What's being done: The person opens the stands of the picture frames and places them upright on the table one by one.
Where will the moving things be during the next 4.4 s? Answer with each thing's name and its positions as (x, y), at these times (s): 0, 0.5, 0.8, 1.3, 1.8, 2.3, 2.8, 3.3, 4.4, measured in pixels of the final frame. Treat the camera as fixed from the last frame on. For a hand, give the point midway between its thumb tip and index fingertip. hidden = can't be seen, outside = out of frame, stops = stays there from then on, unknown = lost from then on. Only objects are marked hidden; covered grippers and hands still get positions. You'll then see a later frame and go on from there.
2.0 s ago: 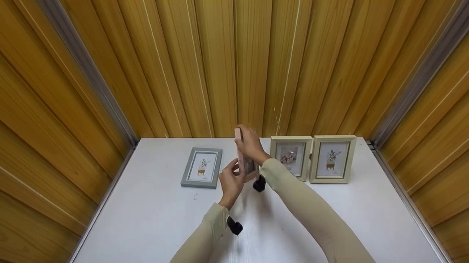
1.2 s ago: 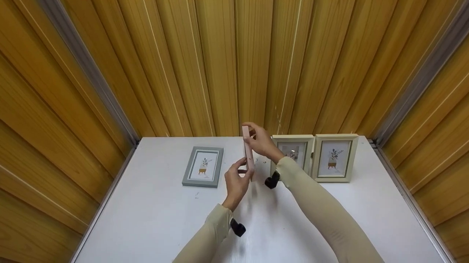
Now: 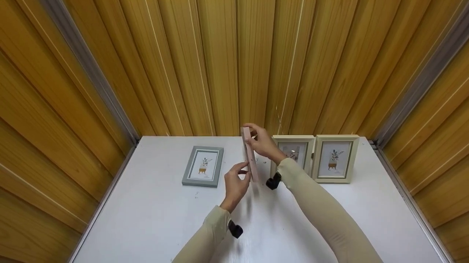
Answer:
pink picture frame: (250, 154) (249, 152) (248, 153) (246, 154) (245, 154) (242, 152) (239, 150) (239, 152) (238, 153)
left hand: (253, 169) (244, 168) (235, 166) (231, 167) (231, 162) (238, 154) (245, 157) (246, 163) (244, 164)
right hand: (248, 135) (249, 133) (247, 133) (245, 134) (244, 134) (242, 132) (239, 131) (237, 134) (237, 136)

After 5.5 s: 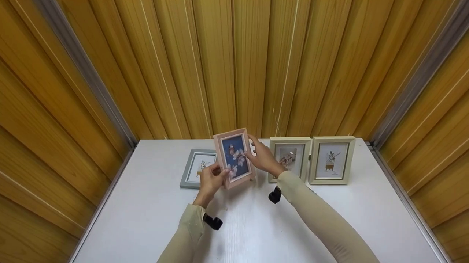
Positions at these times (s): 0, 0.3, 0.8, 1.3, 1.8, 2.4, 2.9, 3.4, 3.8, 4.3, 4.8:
pink picture frame: (234, 158) (235, 159) (237, 161) (237, 160) (238, 157) (242, 159) stops
left hand: (232, 170) (230, 171) (231, 172) (230, 170) (226, 162) (229, 161) (231, 159) (232, 158) (232, 158) (233, 159) (225, 159)
right hand: (250, 146) (253, 147) (253, 151) (255, 151) (257, 152) (261, 156) stops

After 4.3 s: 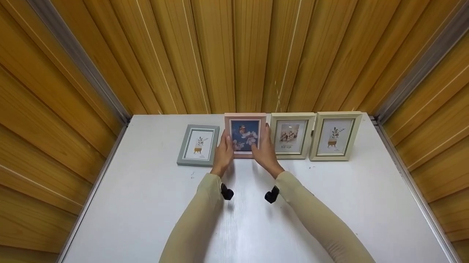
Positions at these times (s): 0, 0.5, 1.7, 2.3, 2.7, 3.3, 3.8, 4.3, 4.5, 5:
blue-gray picture frame: (199, 145) (199, 145) (199, 145) (199, 145) (199, 145) (199, 146) (199, 146) (199, 153) (199, 156) (199, 157)
left hand: (232, 135) (224, 136) (190, 141) (186, 142) (188, 143) (190, 146) (189, 148) (189, 157) (189, 163) (189, 165)
right hand: (264, 135) (265, 132) (209, 132) (201, 140) (203, 144) (208, 147) (210, 149) (212, 155) (214, 160) (215, 163)

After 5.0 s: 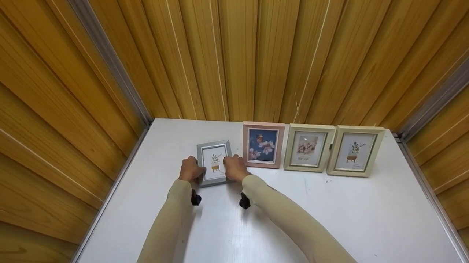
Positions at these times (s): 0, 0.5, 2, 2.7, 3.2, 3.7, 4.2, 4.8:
blue-gray picture frame: (215, 163) (215, 163) (212, 155) (213, 150) stops
left hand: (205, 170) (205, 169) (201, 160) (200, 158) (205, 159) (209, 164) (210, 163) (211, 167)
right hand: (231, 170) (231, 166) (232, 154) (231, 148) stops

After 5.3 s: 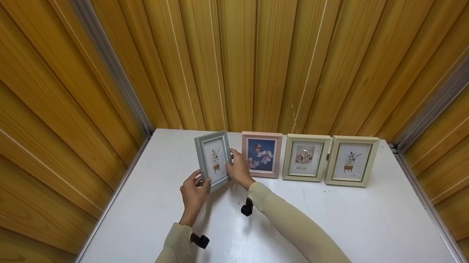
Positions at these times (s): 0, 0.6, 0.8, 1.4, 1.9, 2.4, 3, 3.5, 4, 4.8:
blue-gray picture frame: (215, 160) (213, 151) (214, 151) (221, 152) (223, 151) (222, 151) (224, 153) stops
left hand: (211, 176) (209, 166) (211, 165) (220, 166) (224, 166) (225, 166) (231, 167) (232, 168) (232, 170) (217, 172)
right hand: (231, 158) (228, 139) (224, 136) (213, 135) (214, 134) (215, 135) (221, 134) stops

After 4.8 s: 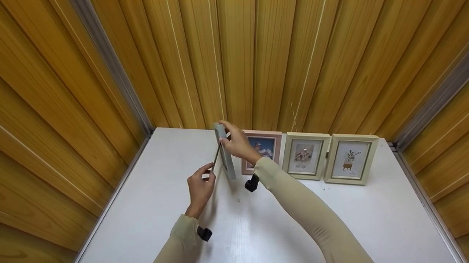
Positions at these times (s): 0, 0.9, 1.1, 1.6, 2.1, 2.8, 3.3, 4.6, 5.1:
blue-gray picture frame: (226, 152) (223, 153) (223, 154) (220, 153) (220, 153) (218, 155) (217, 155) (208, 153) (209, 156)
left hand: (216, 170) (208, 171) (208, 169) (219, 161) (226, 165) (225, 167) (224, 168) (200, 168) (199, 170)
right hand: (223, 132) (221, 134) (221, 134) (219, 134) (217, 136) (215, 140) (214, 141) (226, 145) (225, 145)

